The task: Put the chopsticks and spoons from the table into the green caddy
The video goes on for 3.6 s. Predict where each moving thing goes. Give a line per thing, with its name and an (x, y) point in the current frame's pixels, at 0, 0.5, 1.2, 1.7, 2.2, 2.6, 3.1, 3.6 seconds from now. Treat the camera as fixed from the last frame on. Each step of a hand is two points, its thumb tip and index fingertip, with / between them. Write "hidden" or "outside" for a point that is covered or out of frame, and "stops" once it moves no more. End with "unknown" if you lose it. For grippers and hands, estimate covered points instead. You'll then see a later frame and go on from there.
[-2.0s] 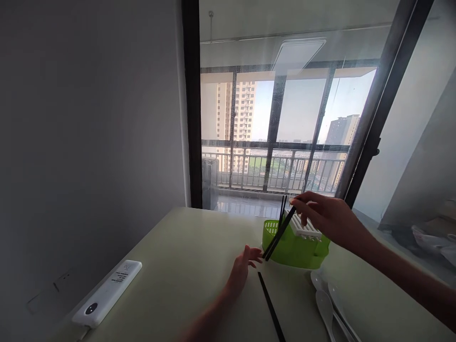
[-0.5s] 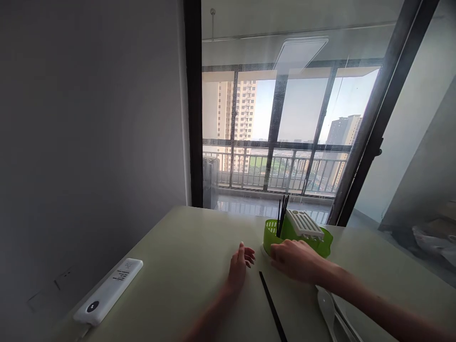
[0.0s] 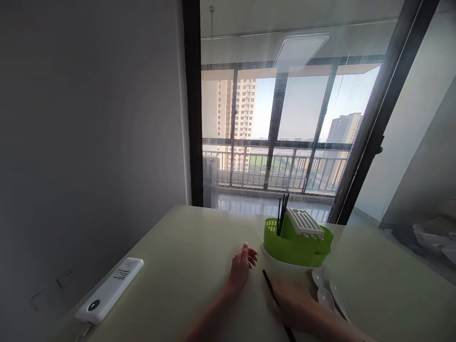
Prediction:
pair of black chopsticks: (278, 305) (281, 289) (281, 262) (285, 266) (288, 253) (307, 204) (284, 216) (284, 217)
left hand: (246, 242)/(257, 257) (255, 247)/(261, 260) (280, 282)/(281, 282) (282, 289)/(281, 287) (280, 288)/(276, 269) (267, 260)/(267, 258) (268, 261)/(270, 269) (268, 262)/(271, 273)
right hand: (278, 302)/(272, 298) (276, 275)/(277, 280) (281, 255)/(286, 262) (285, 252)/(288, 258) (296, 244)/(293, 248) (315, 193)/(315, 200) (283, 205)/(288, 213) (293, 215)/(291, 207)

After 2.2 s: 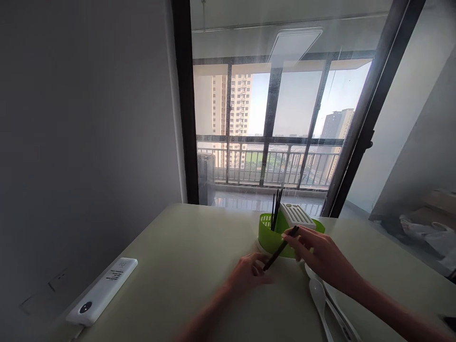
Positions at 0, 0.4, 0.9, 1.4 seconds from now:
pair of black chopsticks: (281, 248) (299, 199) (278, 212) (277, 213)
left hand: (274, 282)/(271, 264) (261, 255)/(261, 254) (263, 257)/(264, 263) (263, 257)/(266, 267)
right hand: (288, 238)/(286, 242) (306, 188)/(307, 195) (276, 200)/(282, 208) (286, 211)/(284, 203)

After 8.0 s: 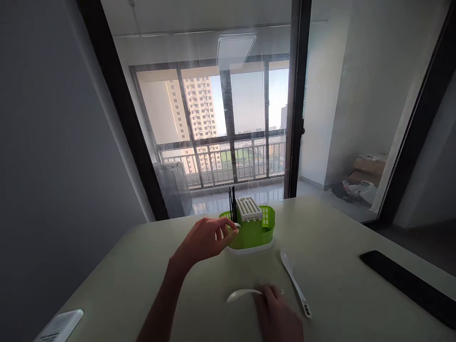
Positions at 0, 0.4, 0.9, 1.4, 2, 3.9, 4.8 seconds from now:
white spoon: (253, 292) (257, 286) (261, 287) (260, 274) (212, 206) (228, 227) (227, 227)
white spoon: (295, 282) (295, 282) (295, 282) (295, 282) (295, 282) (295, 282) (265, 278)
left hand: (236, 235)/(236, 234) (249, 289)/(257, 270) (267, 305)/(268, 279) (243, 268)/(253, 276) (192, 218)/(206, 208) (233, 237)/(236, 224) (256, 273)/(259, 261)

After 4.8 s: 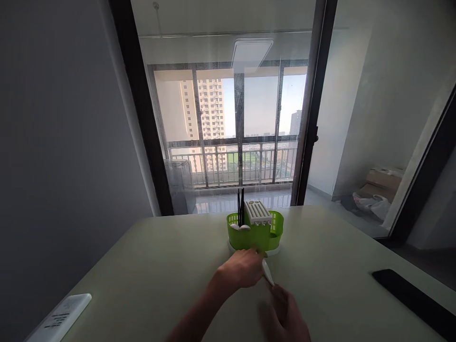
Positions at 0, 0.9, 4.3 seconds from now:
white spoon: (271, 282) (272, 299) (244, 221)
left hand: (262, 276)/(266, 264) (263, 303)/(256, 289) (210, 223)/(215, 225)

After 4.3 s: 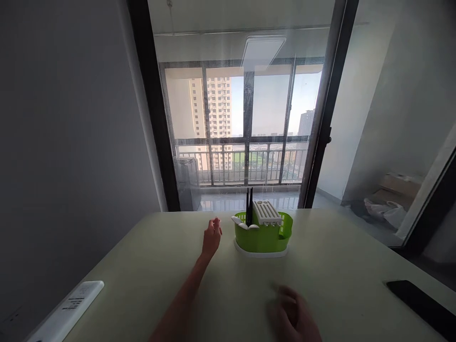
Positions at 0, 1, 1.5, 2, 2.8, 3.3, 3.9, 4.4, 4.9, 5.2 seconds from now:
green utensil caddy: (263, 234) (287, 228) (307, 226) stops
left hand: (217, 219)/(222, 222) (219, 234)/(222, 240) (219, 236)/(223, 241) (222, 240)/(225, 243) (225, 244)/(227, 246) stops
right hand: (280, 299)/(281, 288) (301, 248)/(304, 234) (316, 243)/(324, 232) unknown

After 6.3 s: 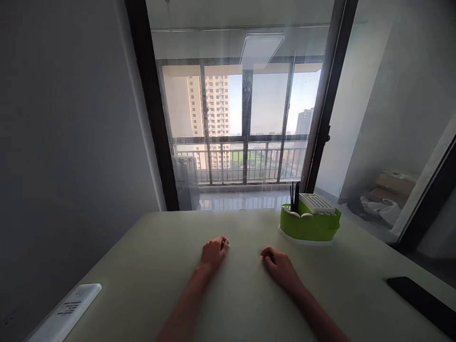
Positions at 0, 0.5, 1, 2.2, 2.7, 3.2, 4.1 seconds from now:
green utensil caddy: (309, 222) (309, 222) (309, 222) hidden hidden (293, 226) (259, 232)
left hand: (226, 243)/(228, 246) (226, 242)/(228, 246) (226, 242)/(228, 246) (226, 243)/(228, 245) (226, 243)/(228, 246) (226, 242)/(228, 245) (214, 229)/(217, 232)
right hand: (267, 257)/(262, 258) (274, 252)/(271, 246) (313, 244)/(334, 236) unknown

